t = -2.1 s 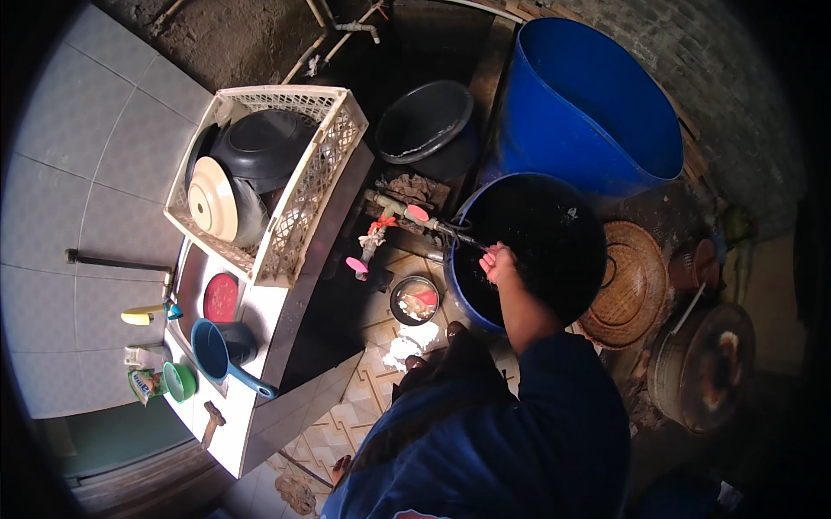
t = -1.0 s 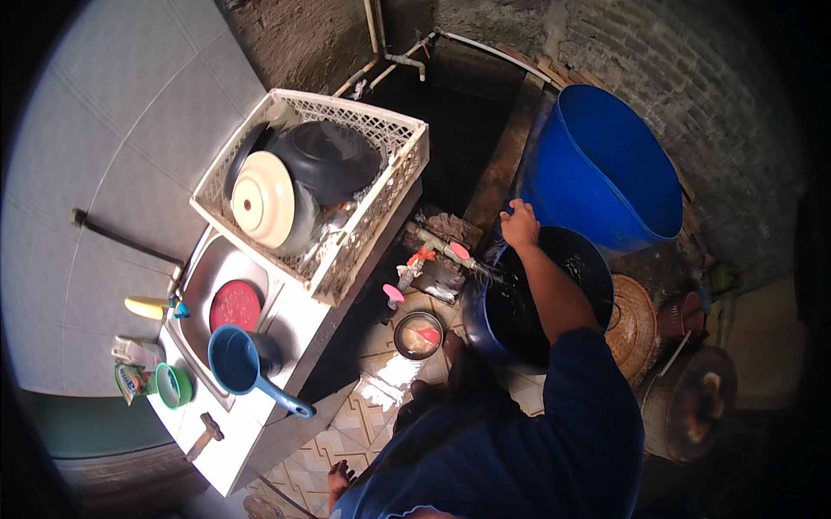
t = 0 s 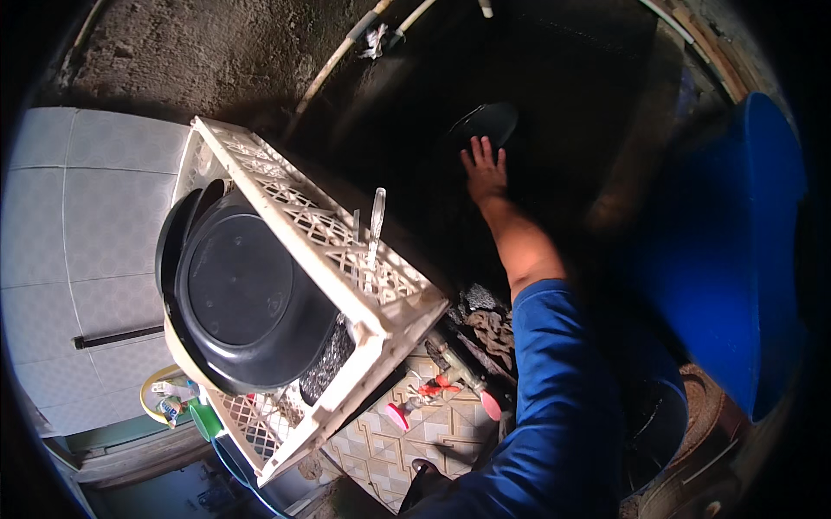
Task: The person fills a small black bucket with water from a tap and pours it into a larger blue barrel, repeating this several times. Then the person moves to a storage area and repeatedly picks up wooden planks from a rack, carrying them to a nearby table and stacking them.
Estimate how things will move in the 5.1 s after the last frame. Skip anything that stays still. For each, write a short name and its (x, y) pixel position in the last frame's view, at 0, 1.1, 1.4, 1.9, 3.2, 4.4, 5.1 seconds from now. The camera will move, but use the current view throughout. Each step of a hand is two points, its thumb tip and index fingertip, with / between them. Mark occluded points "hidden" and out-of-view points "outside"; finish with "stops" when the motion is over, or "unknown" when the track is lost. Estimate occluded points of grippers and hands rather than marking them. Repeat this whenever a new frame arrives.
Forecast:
small black bucket: (478, 140) (558, 150) (615, 231) (605, 290) stops
left hand: (375, 457)/(376, 452) (398, 449)/(398, 441) (395, 457)/(395, 448) (383, 468)/(383, 459) (382, 509)/(383, 499) (560, 374)/(566, 374) (423, 451)/(422, 453)
right hand: (477, 172)/(466, 152) (637, 188)/(641, 208) (624, 289)/(639, 294) (573, 370)/(587, 357) (555, 368)/(553, 368) (586, 445)/(582, 443) (543, 434)/(544, 416)

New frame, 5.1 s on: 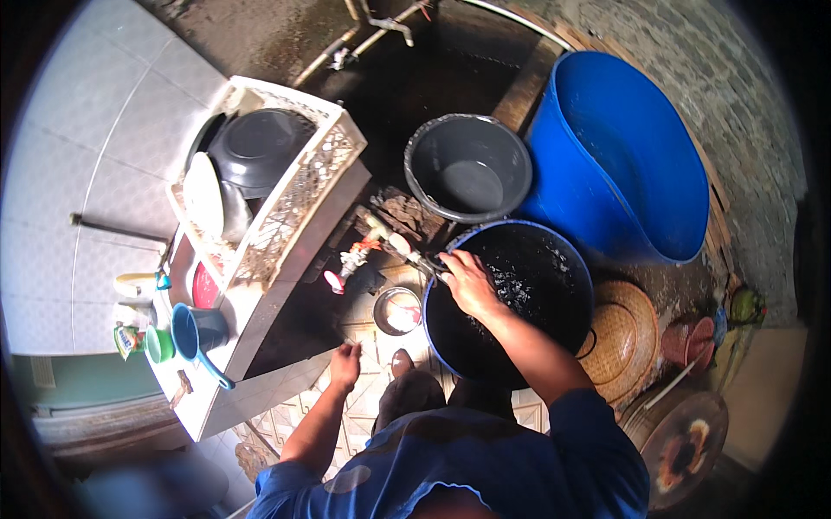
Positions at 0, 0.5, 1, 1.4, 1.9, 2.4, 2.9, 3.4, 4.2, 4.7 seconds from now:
left hand: (358, 347)/(358, 355) (335, 428)/(339, 432) (340, 420)/(344, 422) (340, 402)/(344, 405) (381, 379)/(381, 373) (419, 393)/(422, 383) (352, 397)/(345, 392) (396, 416)/(394, 411) (454, 375)/(450, 356) (444, 286)/(420, 251)
right hand: (450, 276)/(445, 256) (414, 254)/(400, 240) (410, 251)/(420, 232) (400, 273)/(414, 255) (333, 390)/(339, 368) (360, 397)/(375, 391) (479, 416)/(496, 401) (480, 476)/(500, 468) (463, 501)/(464, 498) (487, 502)/(486, 501)

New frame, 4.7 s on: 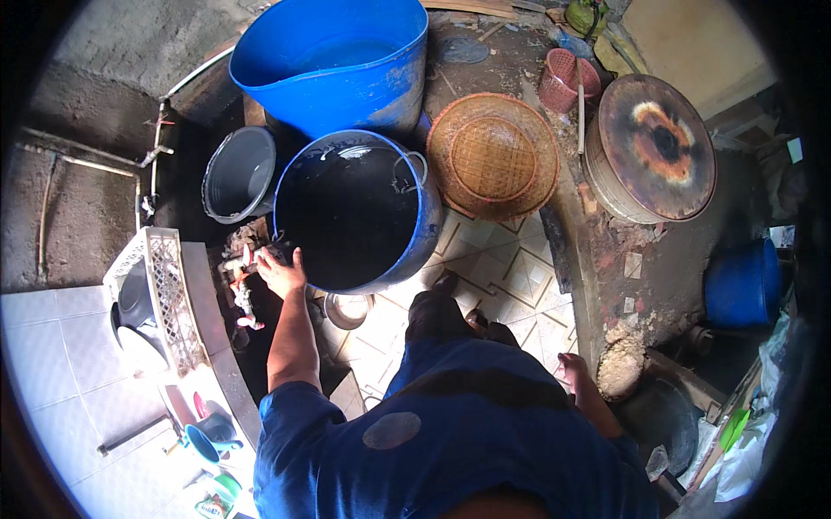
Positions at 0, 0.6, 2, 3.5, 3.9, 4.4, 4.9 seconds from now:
left hand: (298, 250)/(262, 249) (288, 243)/(262, 245) (557, 243)/(561, 233) (744, 340)/(757, 330) (735, 293)/(740, 280) (699, 230)/(694, 229) (728, 245)/(721, 243)
right hand: (556, 356)/(558, 356) (542, 330)/(544, 334) (623, 299)/(628, 273) (700, 291)/(696, 295) (724, 266)/(719, 262) (740, 319)/(737, 319) (735, 330)/(729, 328)

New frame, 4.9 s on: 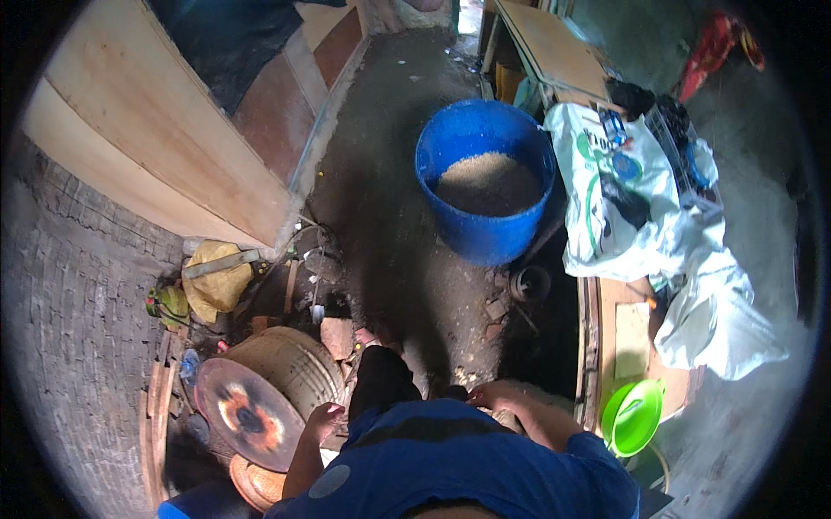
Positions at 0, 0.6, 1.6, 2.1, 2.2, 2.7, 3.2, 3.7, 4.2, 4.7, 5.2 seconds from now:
wood-framed mesh door with black plastic sheet: (247, 78) (247, 78) (247, 78) (247, 78) (247, 78) (247, 78) (247, 78) (247, 78) (247, 78) (231, 9) outside
left hand: (344, 409)/(343, 410) (315, 318)/(317, 321) (281, 198)/(286, 205) (298, 163)/(299, 168) (305, 147)/(306, 152) (317, 76)/(316, 81) (324, 54)/(320, 61) (310, 29)/(307, 34) (287, 9)/(288, 15) stops
right hand: (472, 406)/(470, 400) (448, 290)/(453, 291) (406, 151)/(411, 158) (423, 158)/(426, 166) (423, 147)/(426, 156) (402, 71)/(404, 74) (428, 74)/(433, 79) (418, 46)/(420, 50) (409, 36)/(412, 39) (387, 29)/(390, 32) (404, 27)/(409, 30)

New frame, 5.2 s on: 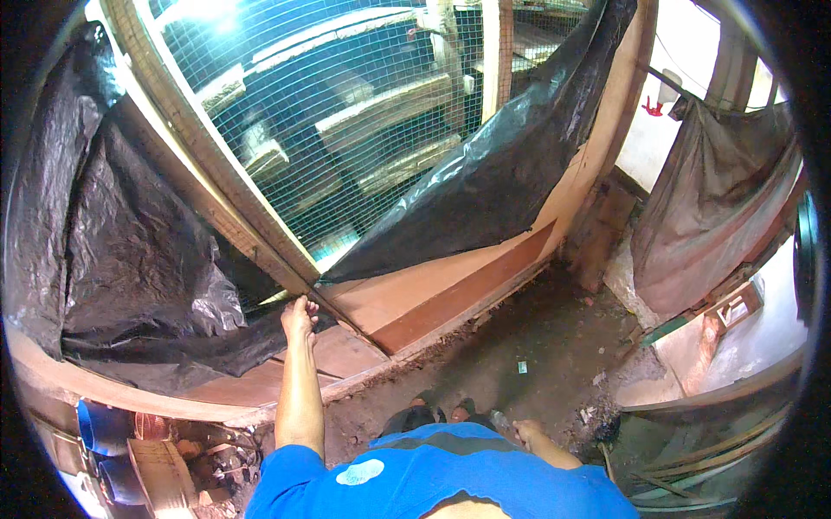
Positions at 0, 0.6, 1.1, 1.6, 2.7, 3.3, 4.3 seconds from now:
wood-framed mesh door with black plastic sheet: (162, 266) (170, 393) (154, 465) (186, 509) (177, 488) (170, 488) (170, 456)
left hand: (304, 295)/(306, 299) (317, 413)/(318, 412) outside outside outside outside (233, 381)/(247, 384)
right hand: (511, 422)/(512, 430) (518, 408)/(520, 410) (481, 414)/(489, 415) (450, 430)/(457, 427) (422, 427)/(433, 419) (380, 364)/(390, 362) (396, 369)/(401, 367)

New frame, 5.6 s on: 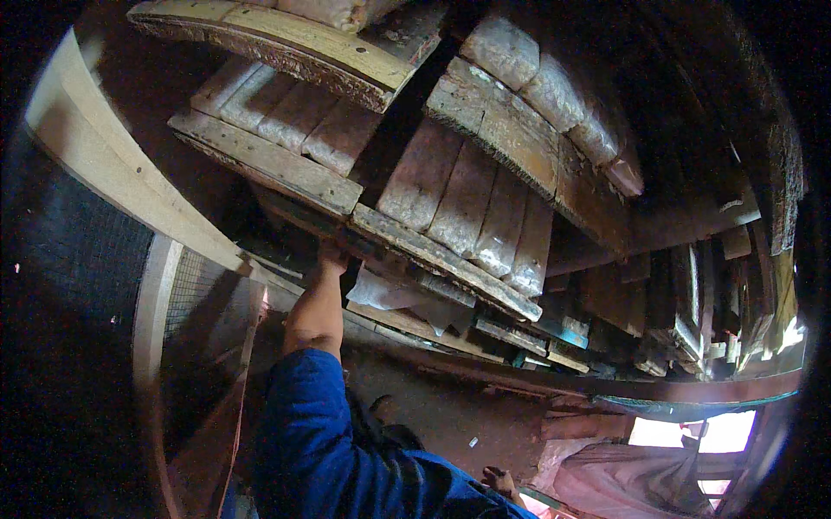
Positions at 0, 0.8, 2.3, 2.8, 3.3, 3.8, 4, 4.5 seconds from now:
wide wooden board with blue end strip: (318, 223) (294, 227) (313, 248) (325, 258) (323, 273) (330, 313) (339, 309) (343, 342)
narrow wooden plank: hidden (383, 272) (383, 272) (383, 272) (389, 289) (413, 417) (419, 444) (433, 445)
left hand: (337, 229)/(343, 225) (314, 238)/(315, 231) (309, 275)/(311, 267) (315, 277)/(319, 270) (313, 308)/(316, 301) (316, 359)/(313, 350) (314, 337)/(316, 330) (303, 386)/(305, 371)
right hand: (484, 472)/(482, 468) (473, 476)/(472, 470) (462, 463)/(459, 464) (407, 369)/(403, 363) (415, 322)/(411, 320) (460, 446)/(461, 448) (460, 466)/(464, 469) (465, 479)/(470, 477)

